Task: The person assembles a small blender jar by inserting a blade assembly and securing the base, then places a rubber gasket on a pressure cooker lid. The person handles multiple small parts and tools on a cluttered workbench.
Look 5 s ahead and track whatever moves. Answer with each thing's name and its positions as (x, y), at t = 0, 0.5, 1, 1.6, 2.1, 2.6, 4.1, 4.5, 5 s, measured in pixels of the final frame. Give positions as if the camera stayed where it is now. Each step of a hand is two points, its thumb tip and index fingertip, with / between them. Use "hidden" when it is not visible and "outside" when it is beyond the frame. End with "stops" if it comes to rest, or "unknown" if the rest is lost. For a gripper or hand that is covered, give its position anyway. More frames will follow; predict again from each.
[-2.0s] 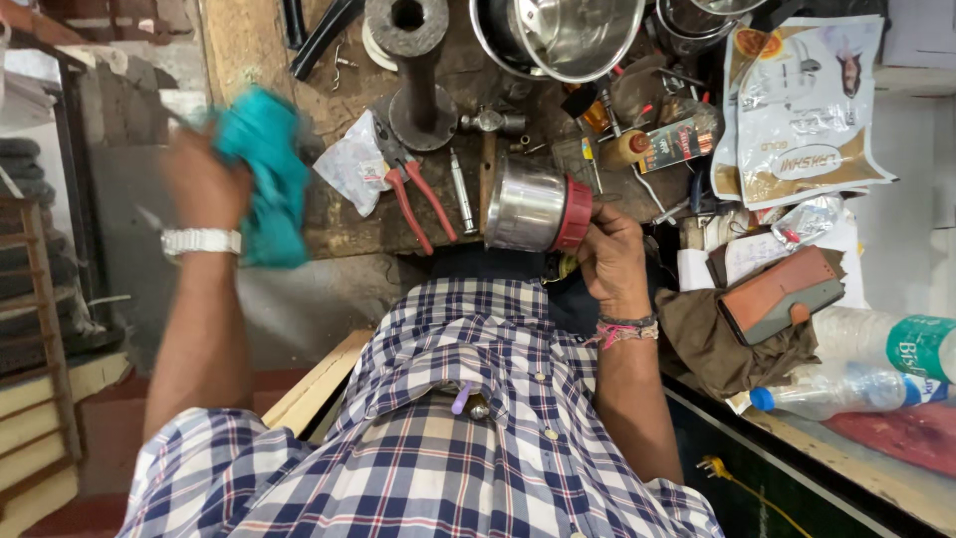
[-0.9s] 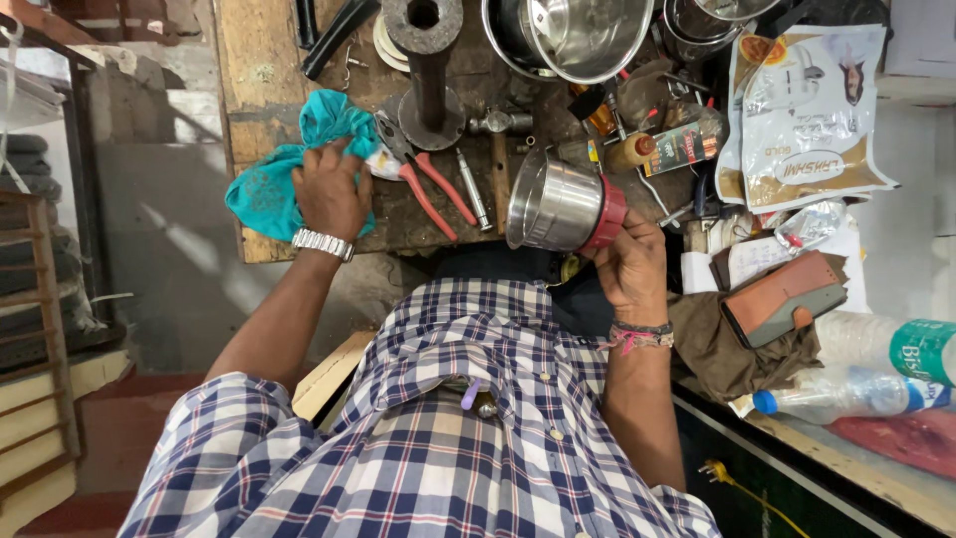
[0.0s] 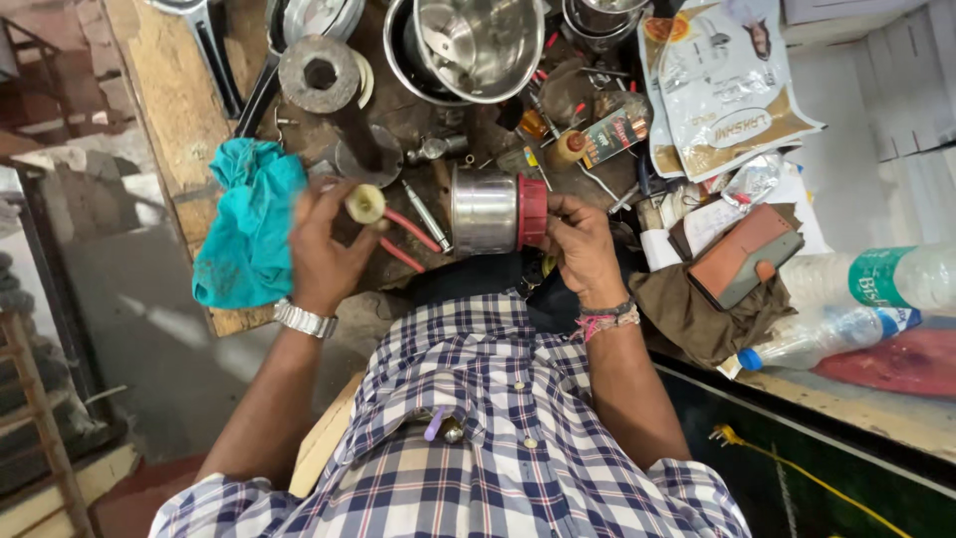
small steel blender jar with red base: (497, 211) (522, 272) (506, 236) (462, 181) (456, 178) (451, 173) stops
small cream plastic coupler: (364, 203) (500, 187) (526, 178) (526, 178) (529, 173) (480, 149) (486, 152) (482, 159) (478, 158)
left hand: (382, 230)/(361, 193) (499, 208)/(494, 172) (470, 210)/(477, 206) (459, 156)/(484, 143) (456, 146)/(482, 134) (455, 147)/(479, 135) (451, 146)/(475, 132) (449, 149)/(473, 139) (444, 152)/(468, 138)
right hand: (544, 219)/(534, 207) (565, 282)/(559, 264) (556, 248)/(556, 236) (541, 177)/(537, 159) (526, 187)/(534, 169) (487, 172)/(492, 157) (503, 161)/(480, 128) (492, 169)/(480, 149) (492, 175)/(481, 158)

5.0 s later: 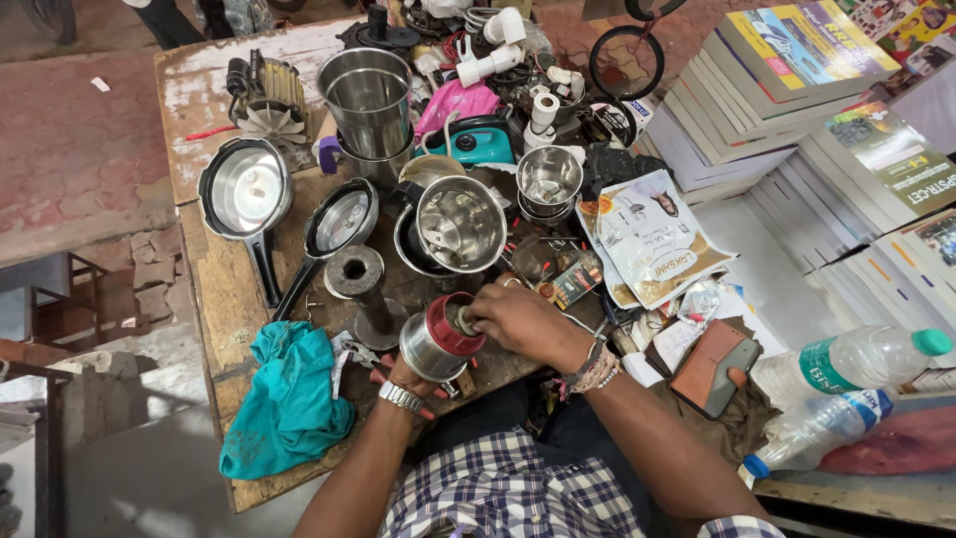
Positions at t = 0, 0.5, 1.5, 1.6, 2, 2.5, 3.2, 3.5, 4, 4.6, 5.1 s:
left hand: (438, 315)/(458, 301) (433, 306)/(456, 293) (443, 312)/(463, 299) (444, 312)/(466, 300) (436, 310)/(457, 301) (445, 313)/(466, 300) (447, 316)/(468, 305) (443, 318)/(463, 305) (436, 316)/(459, 306) (430, 313)/(454, 301) (431, 330)/(450, 319)
right hand: (480, 329)/(469, 317) (480, 320)/(466, 308) (473, 325)/(462, 308) (478, 328)/(462, 307) (487, 321)/(479, 309) (506, 306)/(479, 306) (502, 315)/(476, 286) (473, 326)/(490, 312) (478, 326)/(473, 316) (465, 335)/(464, 311) (473, 361)/(469, 296)

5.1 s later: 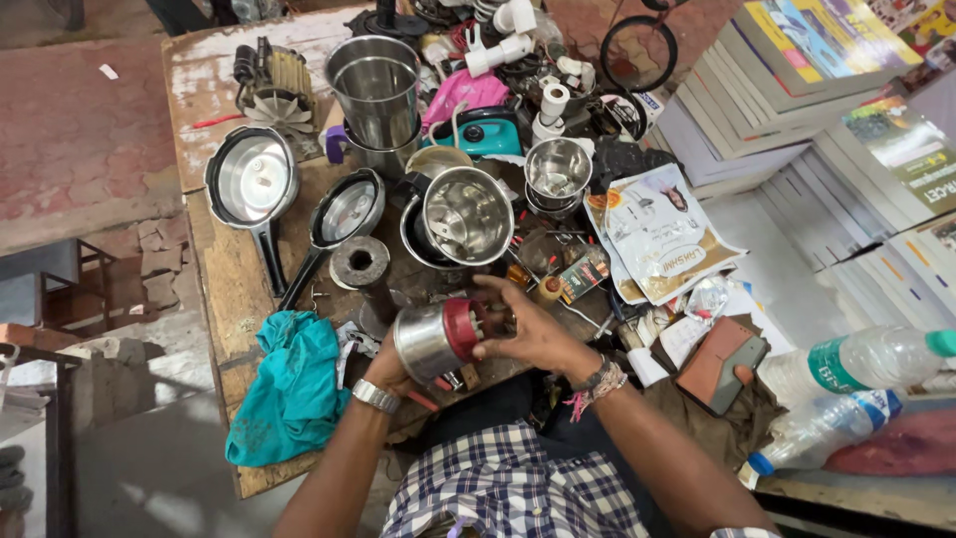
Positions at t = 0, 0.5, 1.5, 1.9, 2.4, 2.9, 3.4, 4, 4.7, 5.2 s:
small steel blender jar with red base: (436, 339) (446, 336) (434, 344) (440, 343) (441, 339) (438, 337) (423, 344) (434, 375) (442, 344) (439, 337)
small cream plastic coupler: (476, 323) hidden hidden hidden hidden hidden (467, 335) (477, 375) hidden hidden
left hand: (436, 320)/(455, 311) (442, 346)/(447, 333) (431, 334)/(445, 323) (441, 351)/(444, 327) (439, 350)/(441, 334) (436, 342)/(436, 333) (428, 328)/(451, 317) (426, 345)/(460, 341) (443, 345)/(452, 328) (437, 341)/(440, 327)
right hand: (478, 353)/(475, 287) (484, 334)/(475, 309) (484, 374)/(470, 301) (469, 365)/(474, 311) (515, 310)/(505, 367) (485, 342)/(481, 317) (470, 353)/(467, 319) (479, 391)/(475, 354) (480, 366)/(472, 319) (511, 317)/(508, 361)

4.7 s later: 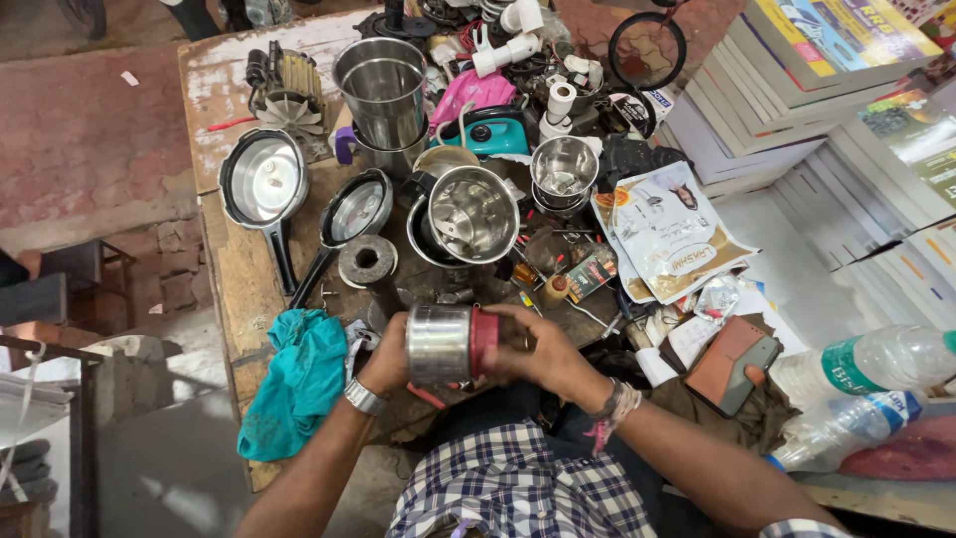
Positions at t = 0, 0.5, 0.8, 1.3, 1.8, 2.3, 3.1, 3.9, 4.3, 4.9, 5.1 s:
small steel blender jar with red base: (451, 344) (448, 337) (443, 329) (452, 327) (512, 317) (510, 317) (498, 325) (233, 281) stops
spool-shaped iron stand: (378, 282) (378, 282) (378, 282) (378, 282) (378, 282) (378, 282) (378, 282) (378, 282) (378, 282) (418, 245) (422, 225)
steel mixer jar with black handle: (474, 215) (474, 215) (474, 215) (474, 215) (474, 215) (474, 215) (474, 215) (474, 215) (474, 215) (492, 210) (505, 201)
left hand: (453, 346)/(462, 329) (447, 342)/(450, 328) (438, 332)/(438, 322) (450, 329)/(449, 317) (490, 379)/(487, 329) (478, 371)/(478, 341) (476, 380)/(470, 351) (269, 294)/(246, 292) (416, 328)/(389, 298) (452, 265)/(431, 242) (455, 259)/(442, 234)
right hand: (489, 367)/(481, 319) (520, 318)/(518, 362) (498, 366)/(499, 290) (488, 353)/(490, 291) (526, 298)/(490, 290) (516, 296)/(483, 289) (509, 308)/(478, 302) (468, 426)/(462, 422) (461, 433)/(457, 429) (496, 412)/(497, 393) (498, 408)/(495, 378)

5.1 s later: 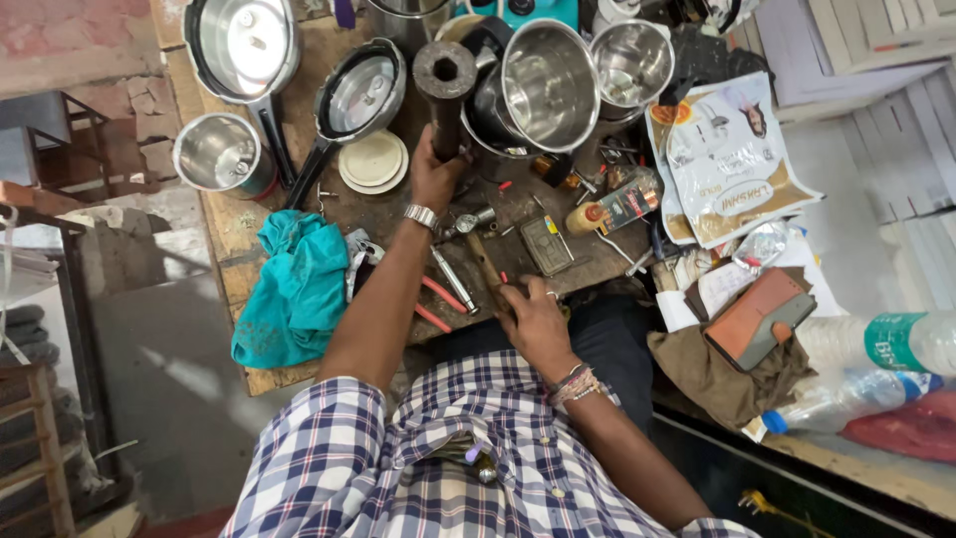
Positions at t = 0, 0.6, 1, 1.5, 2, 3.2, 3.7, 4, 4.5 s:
small pressure cooker lid with black handle: (361, 91) (358, 84) (359, 87) (349, 82) (401, 168) (440, 221) (462, 246) (450, 248) (428, 227)
black rubber gasket ring: (361, 90) (358, 83) (359, 83) (350, 80) (400, 167) (439, 220) (388, 190) (317, 47) (387, 108)
left hand: (472, 153)/(461, 121) (328, 141)/(302, 96) (341, 138)/(277, 59) (379, 191)/(303, 145) (346, 275)/(329, 240) (468, 277)/(470, 250) (378, 195)/(380, 226) (370, 91)/(351, 92) (330, 283)/(335, 258)
right hand: (500, 316)/(501, 287) (493, 312)/(497, 280) (495, 313)/(496, 284) (420, 228)/(419, 212) (431, 252)/(427, 235) (465, 305)/(466, 274) (489, 320)/(491, 308) (478, 329)/(477, 299) (453, 305)/(459, 282)

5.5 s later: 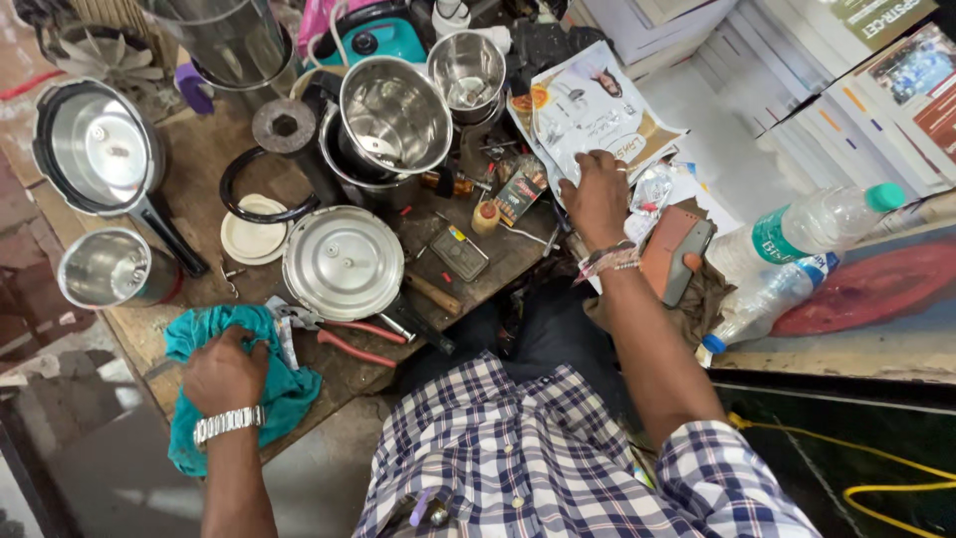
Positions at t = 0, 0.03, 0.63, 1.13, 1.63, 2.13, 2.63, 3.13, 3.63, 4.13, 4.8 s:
teal cloth: (246, 381) (244, 380) (165, 407) stops
white and gold Lakshmi gasket packet: (600, 114) (601, 113) (593, 110) (455, 305) (435, 303) (565, 404) (571, 414) (483, 469) (422, 372) (381, 308) (393, 320)
left hand: (265, 347)/(242, 327) (268, 346)/(237, 322) (438, 324)/(417, 292) (415, 280)/(427, 276) (422, 316)/(426, 283) (510, 468)/(509, 473) (491, 488)/(530, 463) (510, 512)/(511, 498) (459, 329)/(437, 337) (197, 262)/(232, 265) (352, 314)/(352, 291)
right hand: (560, 185)/(575, 160) (565, 184)/(581, 160) (628, 128)/(636, 129) (502, 209)/(506, 164) (459, 284)/(449, 266) (651, 473)/(640, 453) (669, 459)/(663, 447) (662, 497)/(676, 470) (457, 347)/(454, 330) (496, 276)/(481, 272) (435, 307)/(422, 273)

